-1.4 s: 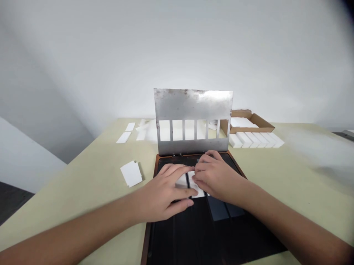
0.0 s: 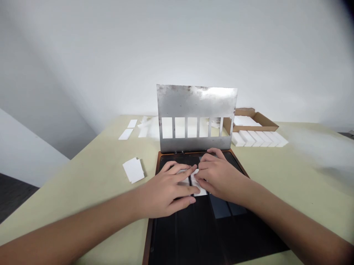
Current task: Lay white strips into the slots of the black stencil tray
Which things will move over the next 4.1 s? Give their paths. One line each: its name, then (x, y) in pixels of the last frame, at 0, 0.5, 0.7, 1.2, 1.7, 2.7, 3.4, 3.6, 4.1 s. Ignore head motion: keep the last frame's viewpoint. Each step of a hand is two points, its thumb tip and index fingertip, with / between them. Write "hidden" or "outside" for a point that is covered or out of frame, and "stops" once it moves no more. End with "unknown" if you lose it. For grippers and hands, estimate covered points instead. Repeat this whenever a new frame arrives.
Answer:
clear plastic film strip: (217, 197) (217, 197) (217, 197) (217, 197) (217, 197) (217, 197) (230, 177) (230, 177) (227, 176)
left hand: (194, 199)/(202, 193) (193, 199)/(202, 194) (193, 199)/(202, 194) (193, 199)/(202, 194) (194, 203)/(203, 196) (214, 216)/(217, 207) (214, 215)/(218, 206) (214, 215)/(218, 206) (217, 222)/(221, 208)
right hand: (199, 177)/(205, 185) (200, 178)/(205, 185) (199, 177)/(205, 185) (200, 178)/(205, 186) (216, 167)/(213, 170) (218, 191)/(211, 168) (218, 190)/(211, 173) (218, 189)/(212, 174) (219, 186)/(211, 175)

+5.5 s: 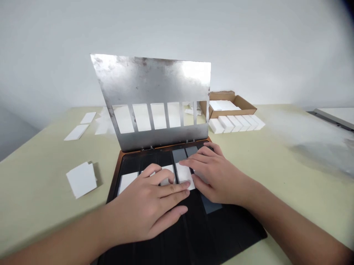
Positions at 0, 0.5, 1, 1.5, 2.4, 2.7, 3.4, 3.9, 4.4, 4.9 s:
left hand: (183, 206)/(195, 194) (180, 196)/(188, 188) (180, 194)/(185, 182) (183, 204)/(185, 194) (186, 207)/(192, 187) (186, 207)/(191, 187) (183, 203)/(188, 189) (183, 201)/(188, 188) stops
right hand: (194, 175)/(181, 167) (196, 182)/(181, 168) (180, 189)/(177, 167) (182, 171)/(177, 166) (183, 167)/(180, 158) (184, 169)/(178, 159) (188, 172)/(184, 174) (187, 173)/(184, 174) (188, 174)/(184, 175) (187, 176)/(184, 178)

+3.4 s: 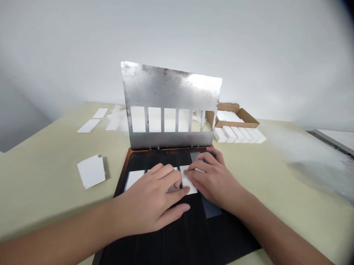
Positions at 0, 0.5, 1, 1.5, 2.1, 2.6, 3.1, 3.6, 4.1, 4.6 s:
clear plastic film strip: (206, 186) (206, 186) (206, 186) (206, 186) (206, 186) (206, 186) (207, 182) (203, 172) stops
left hand: (186, 204)/(191, 192) (186, 202)/(191, 190) (186, 203)/(189, 191) (184, 201)/(191, 192) (198, 192)/(186, 196) (200, 198)/(210, 189) (201, 197)/(208, 190) (204, 214)/(212, 205) (208, 216)/(219, 194) (202, 206)/(217, 188)
right hand: (192, 175)/(187, 177) (191, 176)/(188, 177) (191, 177)/(188, 178) (190, 179)/(187, 181) (209, 159)/(203, 159) (215, 170)/(206, 161) (211, 212)/(199, 169) (207, 189)/(199, 166) (212, 169)/(198, 161) (213, 189)/(201, 164)

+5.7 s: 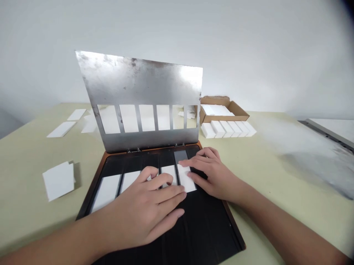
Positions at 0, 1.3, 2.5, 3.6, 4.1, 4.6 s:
left hand: (182, 210)/(192, 197) (182, 209)/(195, 188) (181, 212)/(192, 188) (181, 213)/(192, 184) (181, 213)/(191, 185) (182, 211)/(191, 188)
right hand: (191, 174)/(180, 166) (192, 171)/(177, 169) (187, 172)/(185, 164) (188, 177)/(184, 178) (191, 181)/(187, 185) (195, 178)/(189, 181)

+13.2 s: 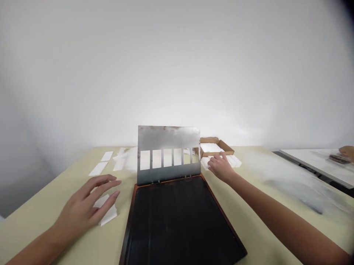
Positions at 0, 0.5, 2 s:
left hand: (113, 193)/(120, 183) (115, 193)/(120, 180) (144, 170)/(146, 162)
right hand: (208, 167)/(208, 162) (207, 170)/(203, 162) (215, 166)/(215, 158)

